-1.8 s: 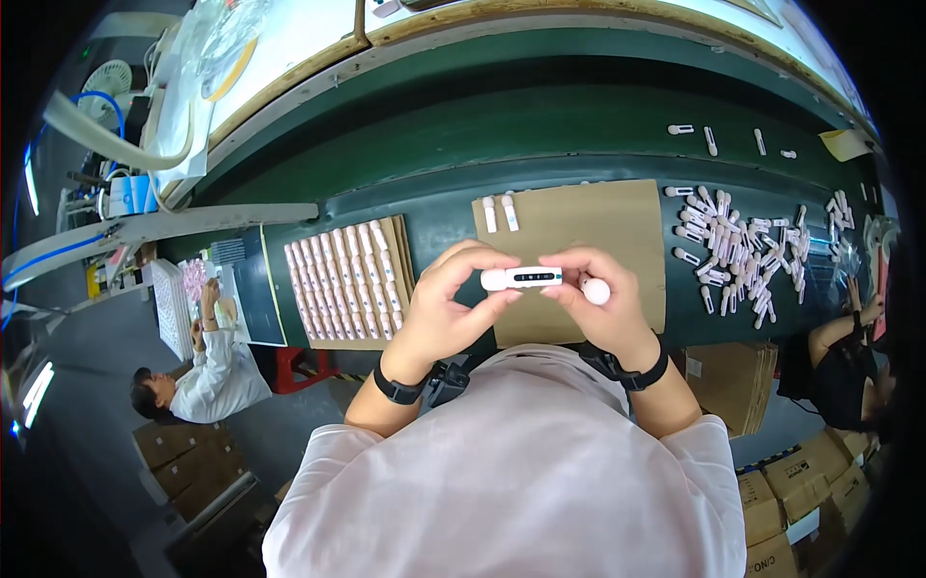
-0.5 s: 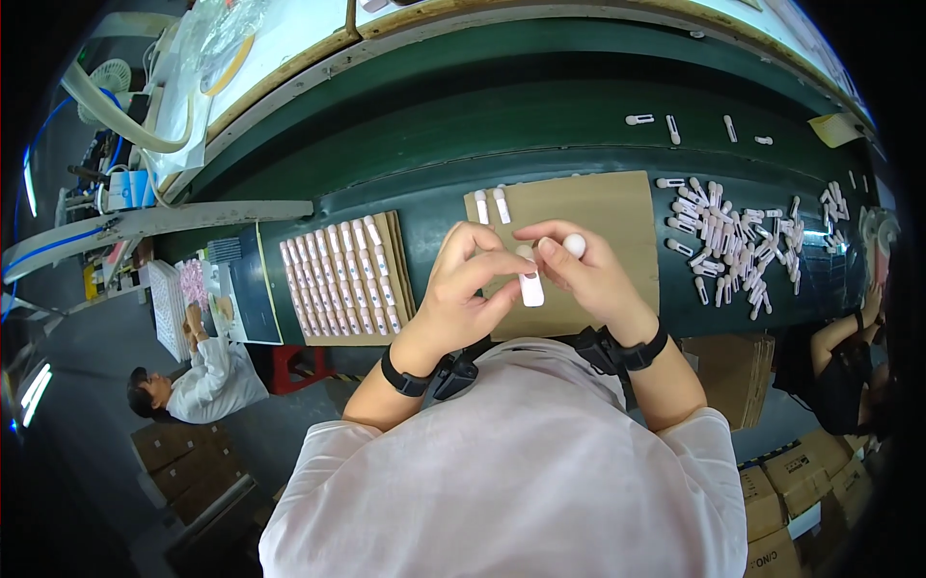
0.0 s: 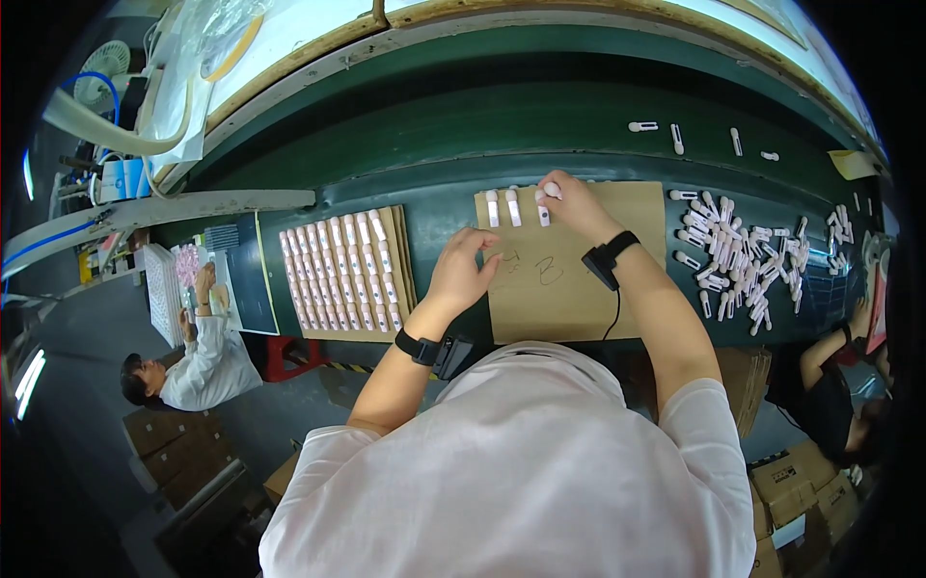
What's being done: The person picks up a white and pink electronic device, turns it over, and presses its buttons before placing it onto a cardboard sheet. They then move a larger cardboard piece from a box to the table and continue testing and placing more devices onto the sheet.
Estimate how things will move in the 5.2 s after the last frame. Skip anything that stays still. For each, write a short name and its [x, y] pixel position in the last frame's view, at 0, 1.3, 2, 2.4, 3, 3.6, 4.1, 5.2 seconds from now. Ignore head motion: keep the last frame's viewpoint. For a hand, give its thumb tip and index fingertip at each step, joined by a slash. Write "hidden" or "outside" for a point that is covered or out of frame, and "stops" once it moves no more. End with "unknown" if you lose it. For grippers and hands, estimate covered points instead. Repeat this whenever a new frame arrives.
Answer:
white and pink electronic device: [553, 189] [554, 285] [545, 296] [548, 291] [554, 288] [556, 203] stops
white and pink electronic device: [642, 126] [642, 126] [642, 126] [642, 126] [642, 126] [642, 126] [642, 126] [552, 255]
left hand: [494, 257]/[493, 239] [531, 293]/[531, 267] [530, 303]/[530, 277] [532, 296]/[532, 272] [533, 283]/[542, 268] [480, 232]/[477, 220] [489, 146]/[485, 137] [531, 274]/[535, 245]
right hand: [539, 198]/[540, 187] [552, 297]/[549, 276] [548, 301]/[552, 277] [553, 299]/[557, 278] [554, 258]/[540, 250] [555, 192]/[557, 189] [572, 200]/[572, 189] [561, 277]/[564, 247]

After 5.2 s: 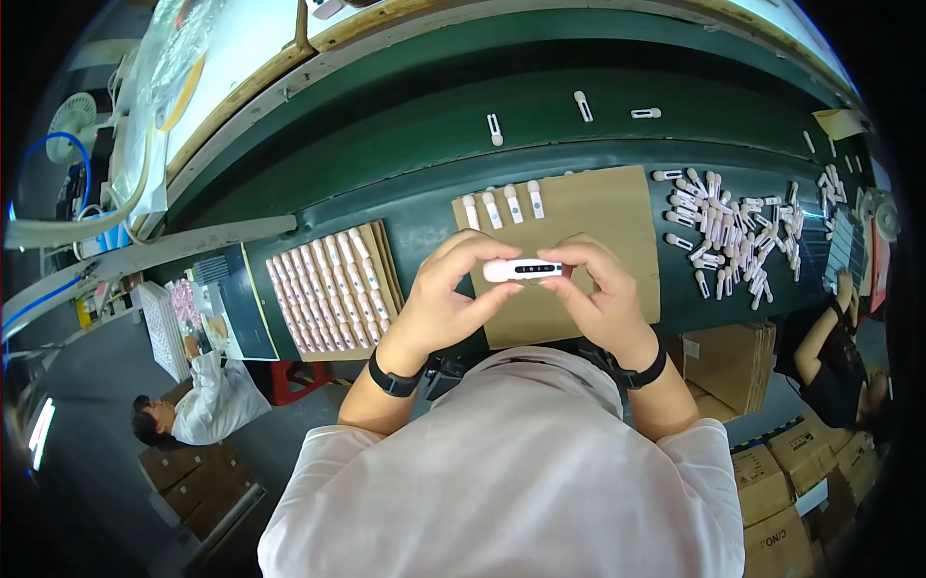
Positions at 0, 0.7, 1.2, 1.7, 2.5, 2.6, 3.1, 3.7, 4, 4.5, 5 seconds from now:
white and pink electronic device: [522, 269] [543, 294] [564, 216] [557, 202] stops
white and pink electronic device: [495, 129] [495, 129] [495, 129] [495, 129] [432, 143] [457, 145] [559, 261] [562, 300] [550, 279] [566, 214] [575, 191]
left hand: [512, 283]/[512, 253] [527, 296]/[530, 271] [486, 251]/[480, 234] [432, 224]/[429, 219] [429, 161]/[420, 160] [444, 167]/[439, 161] [522, 278]/[527, 251] [530, 297]/[524, 274] [521, 276]/[516, 256] [494, 228]/[491, 211] [427, 179]/[424, 175]
right hand: [544, 282]/[543, 251] [548, 302]/[547, 278] [570, 227]/[565, 212] [567, 224]/[562, 215] [579, 248]/[575, 234] [576, 247]/[573, 229] [544, 279]/[549, 249] [544, 299]/[551, 275] [550, 298]/[560, 261] [569, 230]/[576, 222] [575, 200]/[588, 201]

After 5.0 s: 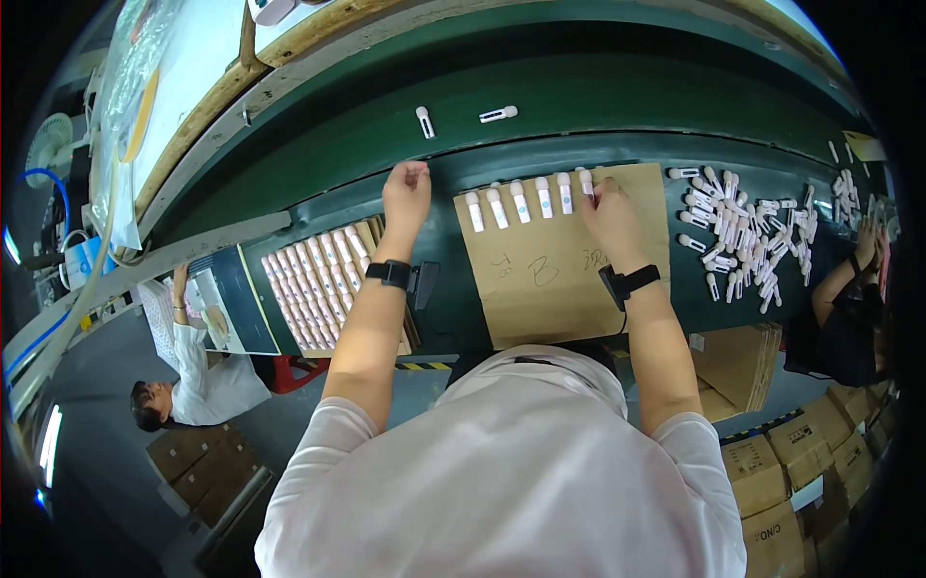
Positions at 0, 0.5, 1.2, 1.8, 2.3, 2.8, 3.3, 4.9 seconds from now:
white and pink electronic device: [425, 123] [411, 126] [567, 345] [599, 473] [584, 424] [598, 263] [608, 191] [607, 190]
white and pink electronic device: [498, 114] [498, 114] [498, 114] [498, 114] [498, 114] [498, 114] [498, 114] [562, 327]
left hand: [427, 170]/[423, 166] [417, 139]/[401, 144] [507, 259]/[500, 237] [536, 310]/[532, 297] [537, 303]/[527, 271] [532, 298]/[543, 279] [428, 235]/[428, 224] [532, 306]/[537, 288]
right hand: [585, 195]/[599, 195] [604, 229]/[616, 221] [563, 261]/[558, 234] [569, 292]/[559, 273] [567, 282]/[548, 278] [592, 231]/[590, 213] [606, 176]/[603, 167] [559, 298]/[552, 284]

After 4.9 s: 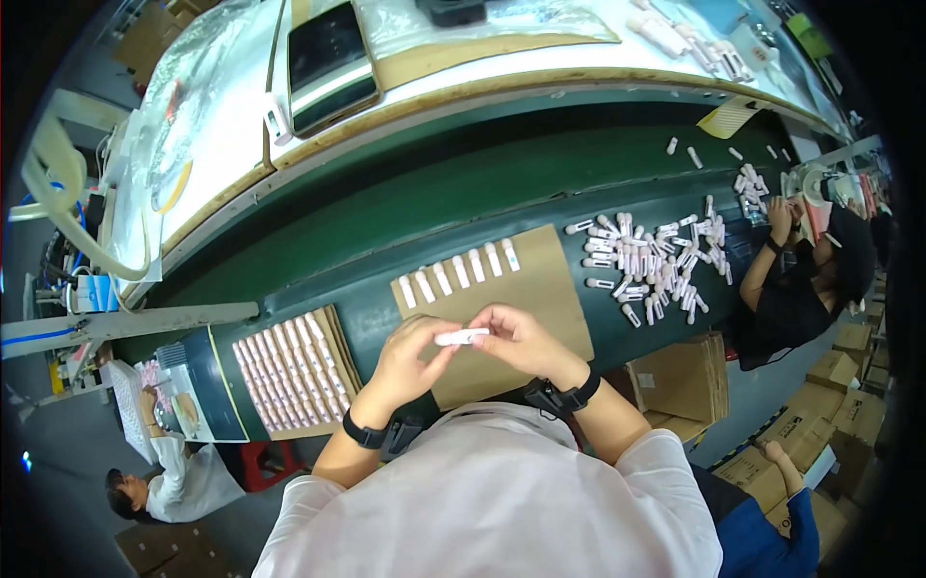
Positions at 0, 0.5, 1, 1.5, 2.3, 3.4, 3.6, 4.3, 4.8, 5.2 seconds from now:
white and pink electronic device: [462, 337] [485, 367] [423, 446] [356, 490] [321, 504] [514, 324] [533, 276] [517, 244] [524, 247] [524, 247]
left hand: [453, 346]/[452, 329] [466, 362]/[461, 342] [440, 405]/[443, 388] [405, 433]/[405, 421] [406, 450]/[401, 439] [431, 385]/[434, 371] [438, 368]/[440, 353] [413, 339]/[393, 320] [413, 332]/[392, 318] [377, 355]/[353, 339]
right hand: [473, 336]/[467, 328] [492, 361]/[489, 343] [462, 405]/[463, 390] [425, 435]/[423, 429] [405, 454]/[400, 444] [528, 302]/[529, 289] [540, 261]/[541, 251] [521, 233]/[522, 228] [599, 233]/[601, 222] [587, 176]/[585, 162]

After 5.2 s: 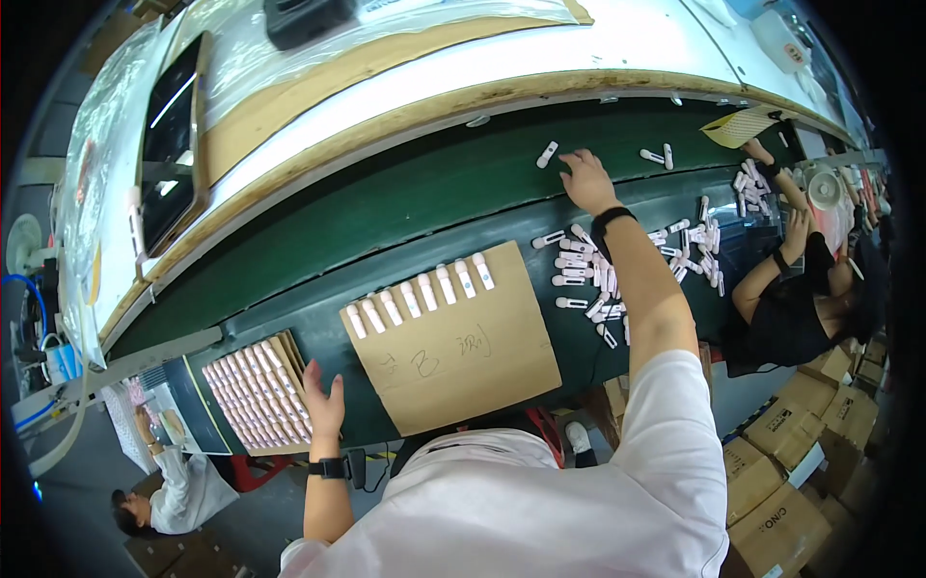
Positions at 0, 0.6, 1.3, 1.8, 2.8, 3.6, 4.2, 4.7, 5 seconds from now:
white and pink electronic device: [547, 155] [541, 184] [413, 537] outside [407, 543] [521, 283] [501, 268] stops
white and pink electronic device: [597, 255] [597, 255] [597, 255] [597, 255] [597, 255] [597, 255] [597, 255] [537, 210] [507, 190]
left hand: [337, 376]/[313, 359] [372, 401]/[361, 377] [430, 465]/[428, 444] [397, 495]/[390, 486] [462, 472]/[451, 458] [508, 400]/[503, 380] [483, 400]/[474, 387] [460, 421]/[451, 410] [458, 418]/[450, 405]
right hand: [566, 176]/[564, 159] [542, 196]/[544, 185] [458, 460]/[452, 451] [417, 495]/[409, 496] [473, 466]/[459, 459] [517, 260]/[516, 250] [497, 240]/[492, 228] [455, 209]/[453, 199] [472, 189]/[471, 185]

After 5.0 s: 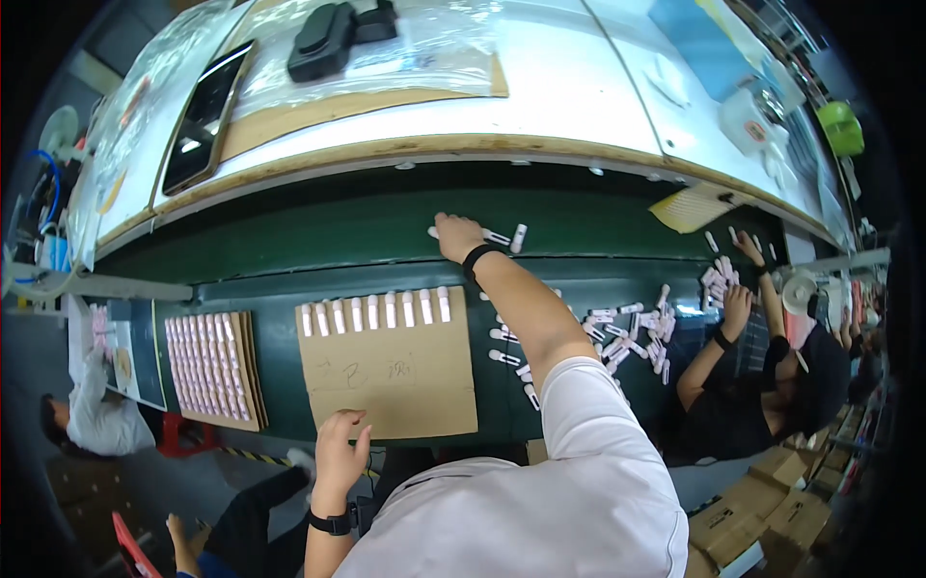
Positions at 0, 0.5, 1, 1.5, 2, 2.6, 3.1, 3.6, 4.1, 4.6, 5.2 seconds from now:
white and pink electronic device: [437, 231] [401, 402] [280, 534] [249, 536] [263, 523] [288, 471] [296, 462] [317, 388] [317, 345] [317, 347] [324, 348]
left hand: [366, 431]/[361, 417] [338, 431]/[332, 412] [338, 482]/[332, 460] [315, 484]/[307, 471] [319, 478]/[305, 468] [322, 448]/[331, 439] [321, 448]/[330, 437] [331, 394]/[327, 383] [325, 350]/[313, 343] [322, 351]/[307, 344] [304, 286]/[298, 275]
right hand: [439, 236]/[439, 232] [435, 369]/[428, 358] [361, 479]/[354, 469] [334, 484]/[320, 476] [344, 483]/[335, 477] [342, 469]/[324, 474] [321, 429]/[314, 420] [358, 405]/[355, 391] [408, 407]/[408, 398] [409, 409]/[411, 401] [406, 423]/[409, 415]

